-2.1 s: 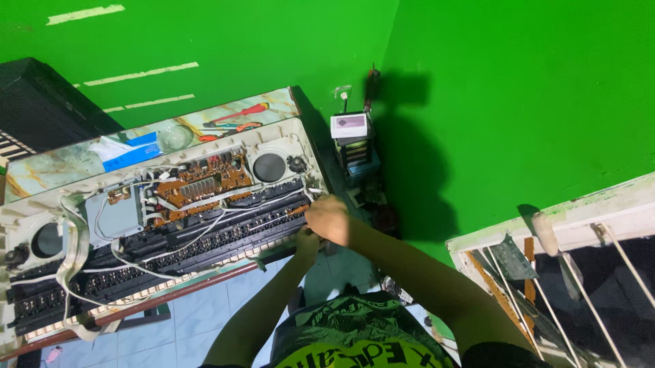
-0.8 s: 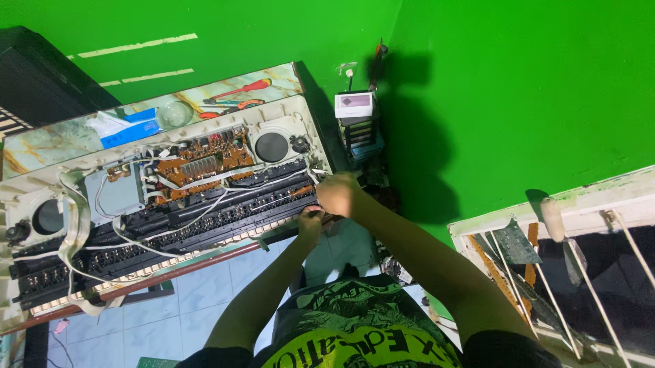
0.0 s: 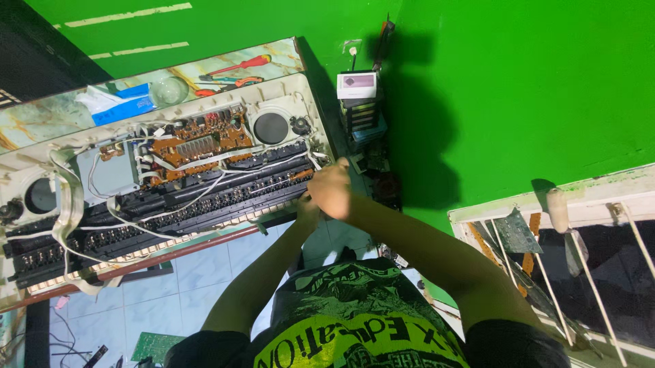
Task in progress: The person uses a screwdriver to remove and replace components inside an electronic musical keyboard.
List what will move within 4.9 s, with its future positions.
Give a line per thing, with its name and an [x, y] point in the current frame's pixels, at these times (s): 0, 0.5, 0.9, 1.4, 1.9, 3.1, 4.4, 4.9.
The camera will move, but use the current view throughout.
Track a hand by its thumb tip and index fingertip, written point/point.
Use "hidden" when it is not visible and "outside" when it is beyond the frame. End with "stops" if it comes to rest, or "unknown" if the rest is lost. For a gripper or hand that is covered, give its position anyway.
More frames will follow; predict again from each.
right hand: [321, 195]/[327, 196] [325, 193]/[329, 192] [320, 190]/[325, 190] [314, 207]/[327, 203] [313, 191]/[316, 188] [307, 177]/[299, 174] [316, 192]/[321, 189] [321, 197]/[326, 189]

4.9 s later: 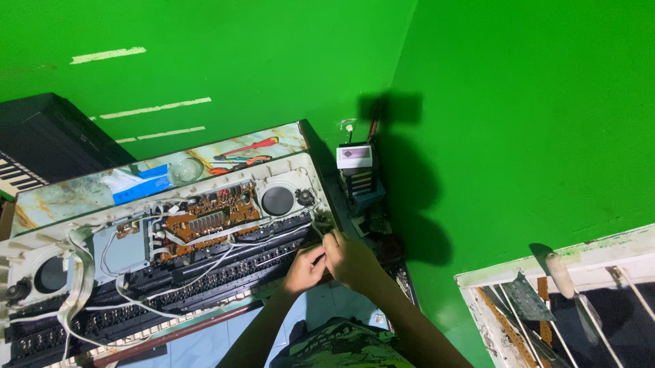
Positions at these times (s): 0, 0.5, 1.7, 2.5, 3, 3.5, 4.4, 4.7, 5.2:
red-handled screwdriver: hidden [325, 250] [332, 245] [332, 246] [330, 239] [335, 241] [327, 242] [318, 242] [247, 262]
left hand: [328, 256]/[333, 251] [332, 252]/[330, 251] [329, 258]/[335, 244] [334, 264]/[330, 257] [334, 264]/[331, 255] [332, 262]/[329, 254] [331, 262]/[325, 263] [319, 261]/[316, 259] [269, 268]/[264, 266]
right hand: [326, 256]/[331, 248] [325, 250]/[331, 244] [332, 249]/[340, 242] [326, 255]/[332, 243] [326, 249]/[328, 230] [334, 244]/[334, 231] [329, 246]/[325, 231] [320, 244]/[316, 231] [252, 263]/[244, 250]

